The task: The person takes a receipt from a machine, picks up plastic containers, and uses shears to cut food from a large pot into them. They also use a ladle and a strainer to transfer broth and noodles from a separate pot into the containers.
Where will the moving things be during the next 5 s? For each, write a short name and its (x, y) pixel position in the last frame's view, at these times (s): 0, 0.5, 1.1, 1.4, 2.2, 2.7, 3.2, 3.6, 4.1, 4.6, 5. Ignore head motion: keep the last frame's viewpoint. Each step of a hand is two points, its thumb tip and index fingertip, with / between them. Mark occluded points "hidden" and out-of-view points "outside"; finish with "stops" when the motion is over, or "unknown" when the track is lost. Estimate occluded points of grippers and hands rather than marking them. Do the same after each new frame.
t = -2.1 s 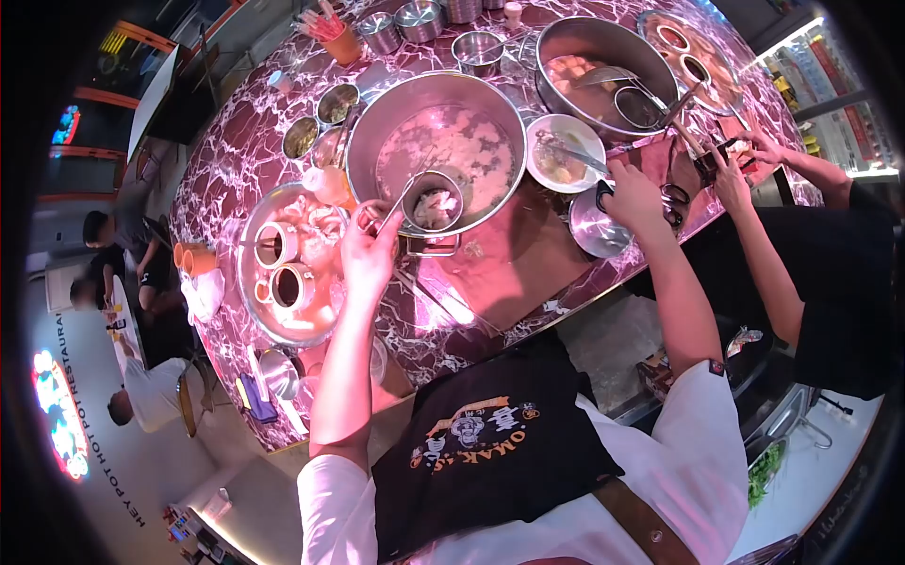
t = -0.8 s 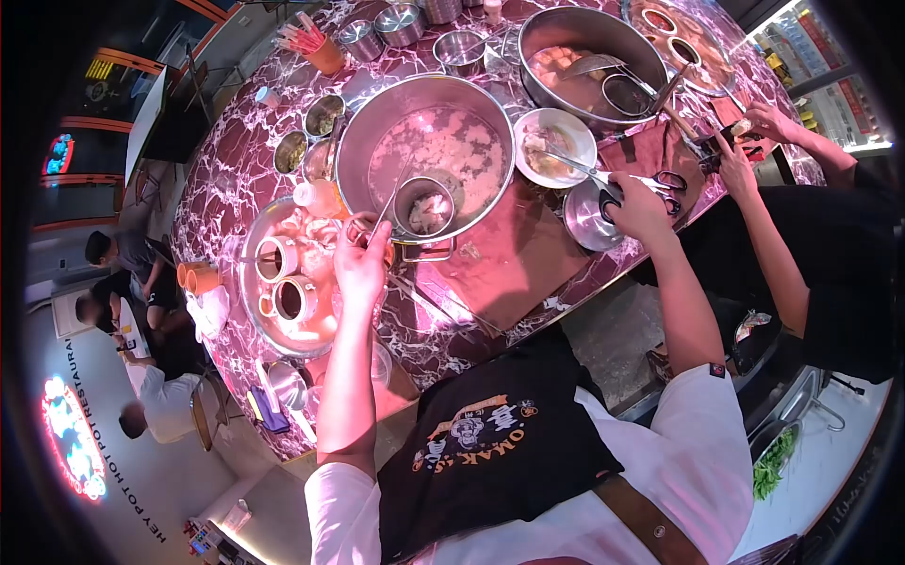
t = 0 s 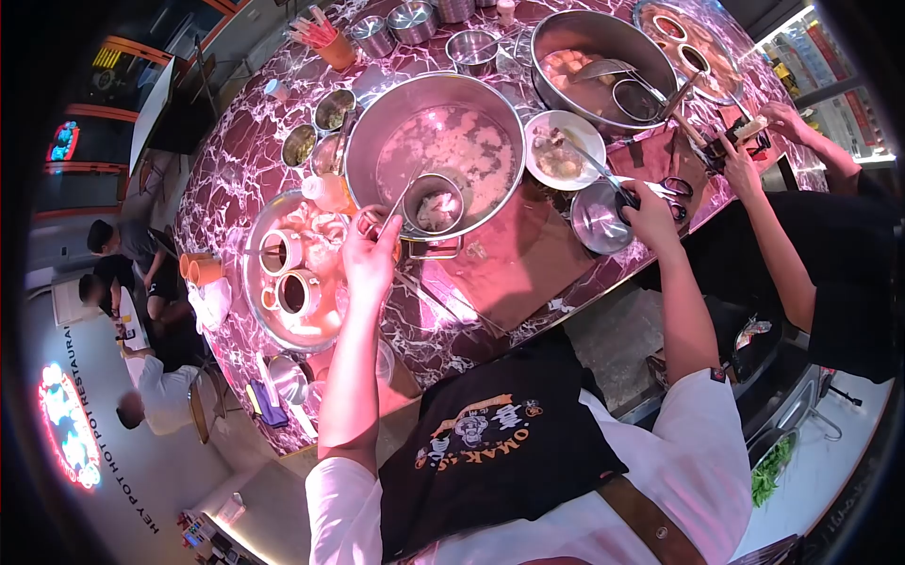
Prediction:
black-handled kitchen shears: (605, 175) (565, 196) (594, 179) (591, 184) (540, 202) (590, 172) (580, 178) (529, 193) (544, 251) (513, 225) (487, 188)
thin metal skewer: (406, 189) (410, 194) (413, 193) (409, 194) (415, 189) (414, 184) (403, 177) (386, 157) (370, 148) (297, 289) (311, 419)
left hand: (398, 223)/(389, 215) (402, 219)/(392, 212) (404, 222)/(394, 214) (402, 221)/(393, 214) (406, 214)/(395, 211) (403, 221)/(392, 212) (392, 213)/(380, 218) (373, 182)/(368, 178) (371, 181)/(356, 175) (298, 306)/(293, 296) (317, 425)/(325, 431)
right hand: (626, 210)/(626, 185) (587, 225)/(581, 194) (617, 208)/(618, 187) (611, 212)/(611, 186) (571, 236)/(564, 204) (612, 200)/(612, 176) (607, 216)/(602, 183) (555, 226)/(553, 193) (567, 286)/(565, 258) (538, 246)/(530, 219) (482, 184)/(491, 170)

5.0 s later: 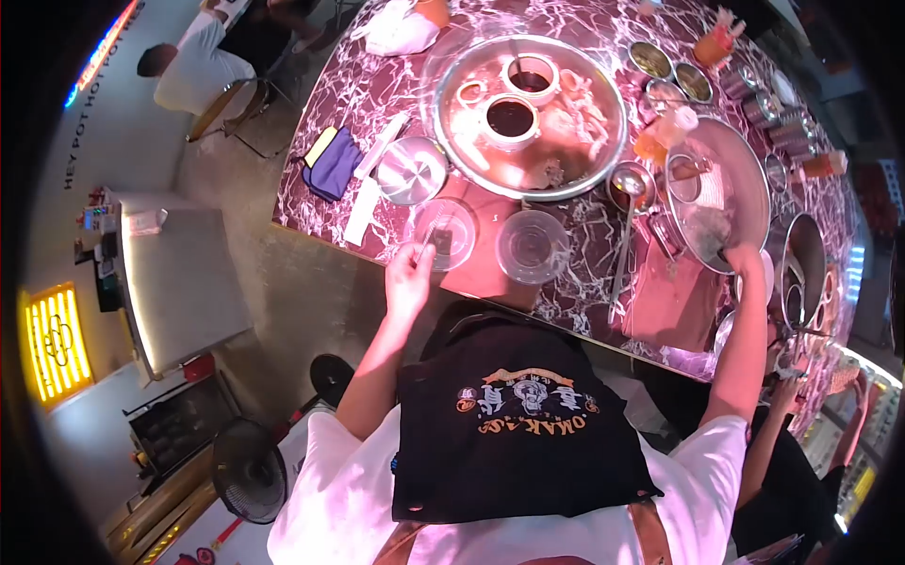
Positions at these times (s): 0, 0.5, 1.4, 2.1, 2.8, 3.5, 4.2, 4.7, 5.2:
black-handled kitchen shears: (724, 254) (598, 280) (625, 258) (624, 228) (594, 199) (564, 265) (581, 288) (564, 276) (571, 276)
thin metal skewer: (428, 234) (434, 215) (483, 61) (495, 56) (438, 93) (483, 232) (487, 259) stops
white radish piece: hidden hidden hidden (526, 39) (464, 62) (522, 215) (517, 242) stops
left hand: (430, 248)/(427, 260) (420, 230)/(417, 223) (464, 75)/(464, 76) (481, 67)/(487, 65) (414, 116)/(421, 109) (456, 245)/(463, 237) (460, 278)/(464, 268) stops
right hand: (730, 252)/(735, 249) (586, 294)/(601, 281) (609, 278)/(633, 261) (607, 242)/(630, 224) (590, 246)/(614, 208) (572, 312)/(590, 263) (606, 327)/(610, 278) (587, 311)/(586, 267) (589, 318)/(600, 275)

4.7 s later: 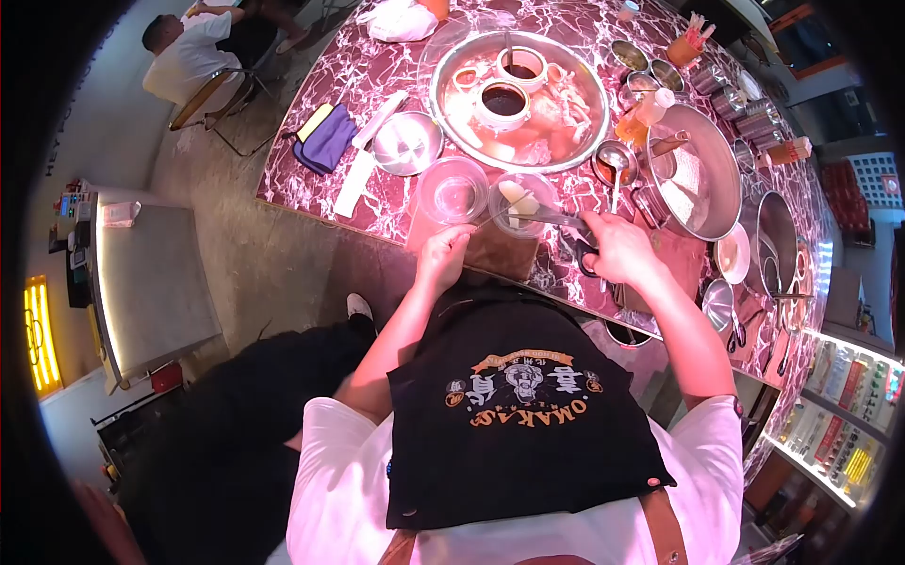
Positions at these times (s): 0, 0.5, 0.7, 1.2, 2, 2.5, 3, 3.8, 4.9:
black-handled kitchen shears: (568, 225) (576, 223) (568, 224) (569, 234) (587, 232) (584, 202) (589, 186) (504, 80) (491, 65)
thin metal skewer: (493, 216) (491, 218) (493, 220) (499, 220) (472, 197) hidden hidden (441, 41) hidden
left hand: (466, 235)/(470, 228) (465, 235)/(469, 228) (468, 236)/(472, 227) (476, 240)/(480, 235) (444, 218)/(450, 219) (433, 58)/(433, 56) (482, 56)/(481, 60) (435, 27)/(434, 29) (425, 52)/(426, 54)
right hand: (593, 257)/(588, 216) (597, 261)/(603, 222) (601, 253)/(591, 224) (592, 268)/(588, 230) (610, 271)/(613, 231) (594, 235)/(602, 201) (594, 215)/(602, 186) (523, 93)/(522, 83) (513, 82)/(508, 62)

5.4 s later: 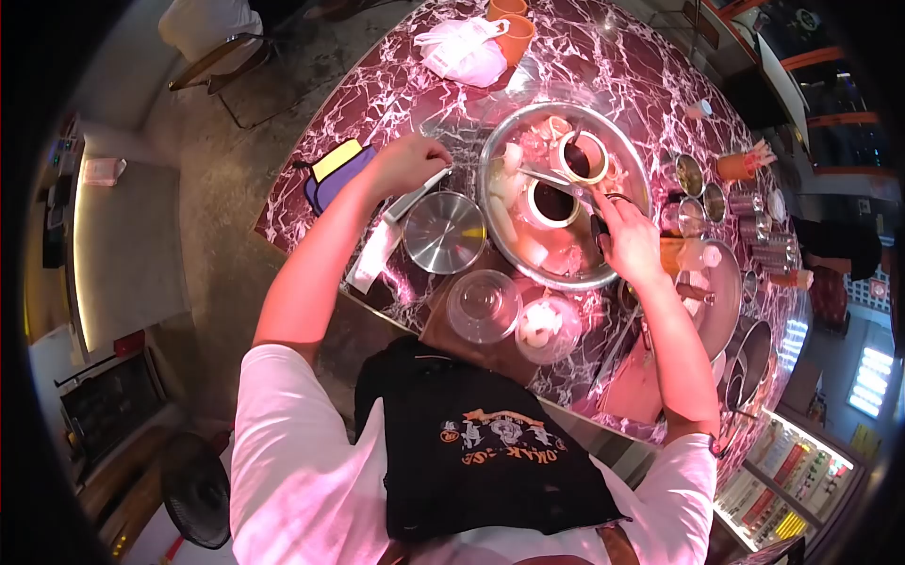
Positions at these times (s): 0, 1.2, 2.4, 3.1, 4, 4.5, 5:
black-handled kitchen shears: (577, 192) (561, 350) (549, 361) (546, 153) (583, 162) (558, 147) (561, 163)
thin metal skewer: (470, 164) (449, 337) (451, 356) (449, 279) (496, 220) (491, 248) (492, 249)
white radish piece: (512, 158) (485, 279) (483, 293) (480, 304) stops
left hand: (444, 164)/(444, 160) (429, 355)/(433, 347) (429, 378)/(430, 368) (426, 277)/(428, 270) (461, 238)/(464, 233) (456, 266)/(458, 260) (458, 267)/(461, 263)
right hand: (609, 234)/(601, 194) (594, 380)/(590, 349) (578, 391)/(572, 358) (563, 175)/(564, 167) (588, 168)/(583, 166) (572, 171)/(570, 163) (579, 177)/(574, 159)

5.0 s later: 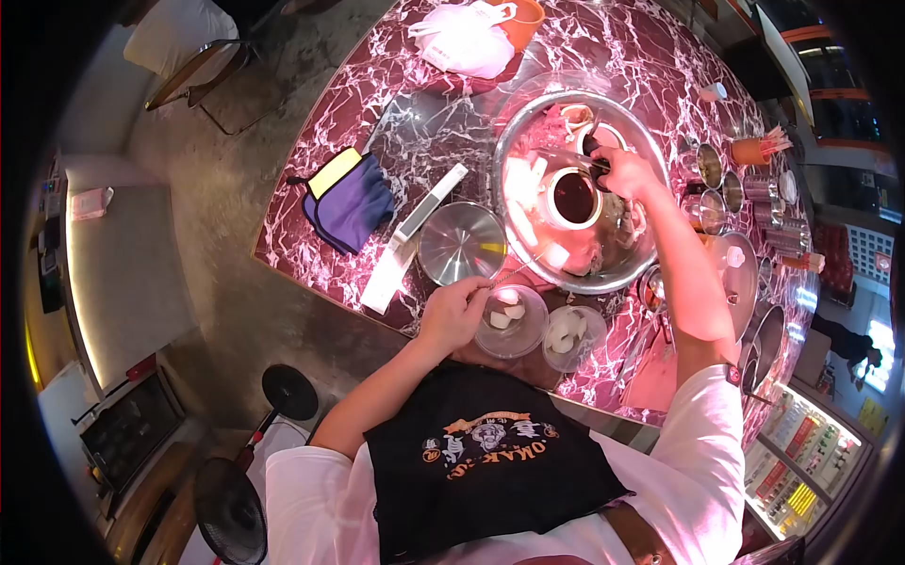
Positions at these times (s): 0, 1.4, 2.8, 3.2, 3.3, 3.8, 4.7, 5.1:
black-handled kitchen shears: (583, 162) (590, 150) (585, 351) (574, 374) (567, 369) (587, 393) (713, 432) (773, 368)
thin metal skewer: (518, 268) (534, 142) (488, 335) (492, 360) (489, 358) (484, 371) (596, 356) (645, 375)
white radish piece: hidden (532, 119) (514, 294) (509, 309) (504, 303) stops
left hand: (484, 291)/(485, 283) (529, 161)/(532, 160) (464, 353)/(472, 346) (470, 379)/(479, 374) (467, 377)/(476, 375) (461, 393)/(467, 391) (574, 368)/(572, 367) (633, 391)/(630, 392)
right hand: (603, 179)/(595, 157) (604, 184)/(608, 157) (602, 376)/(600, 348) (592, 397)/(592, 368) (590, 392)/(583, 368) (601, 414)/(602, 393) (698, 448)/(713, 434) (767, 382)/(771, 377)

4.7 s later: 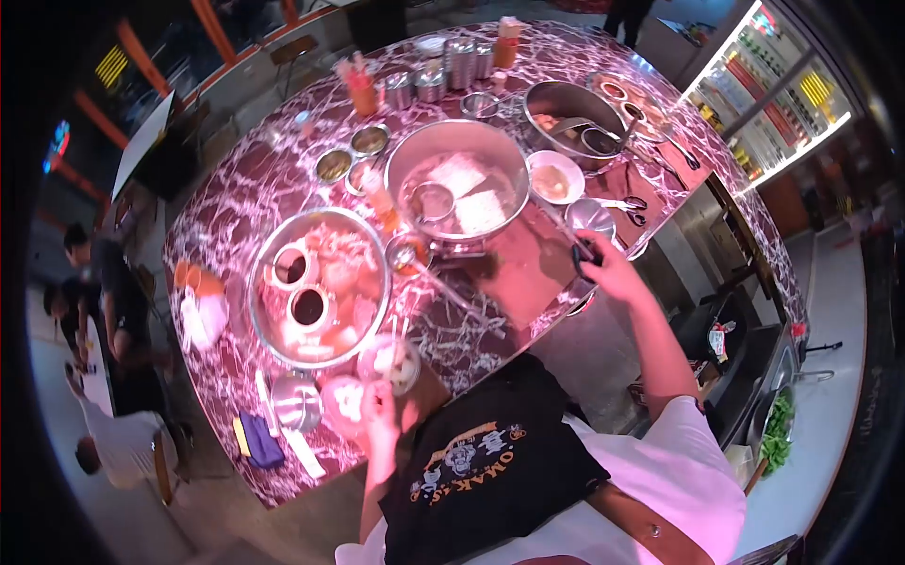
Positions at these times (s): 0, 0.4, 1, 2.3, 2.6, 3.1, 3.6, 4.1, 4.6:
black-handled kitchen shears: (571, 239) (584, 112) (548, 113) (444, 321) (427, 353) (427, 358) (420, 351) (487, 272) (574, 115)
thin metal skewer: (392, 360) (475, 302) (495, 290) (402, 385) (388, 400) (385, 402) (381, 403) hidden hidden
fried tofu puff: hidden hidden hidden (389, 349) (378, 382) (385, 386) (383, 382) hidden hidden
left hand: (386, 386)/(389, 386) (475, 325)/(477, 328) (500, 304)/(503, 307) (409, 415)/(408, 407) (396, 420)/(393, 412) (391, 419)/(386, 412) (385, 420)/(381, 414) (369, 426)/(359, 421) (472, 286)/(469, 285)
right hand: (580, 267)/(578, 237) (597, 124)/(596, 116) (557, 114)/(553, 112) (482, 316)/(453, 307) (465, 356)/(436, 336) (463, 358)/(435, 343) (457, 347)/(439, 335) (520, 283)/(495, 265) (588, 125)/(585, 122)

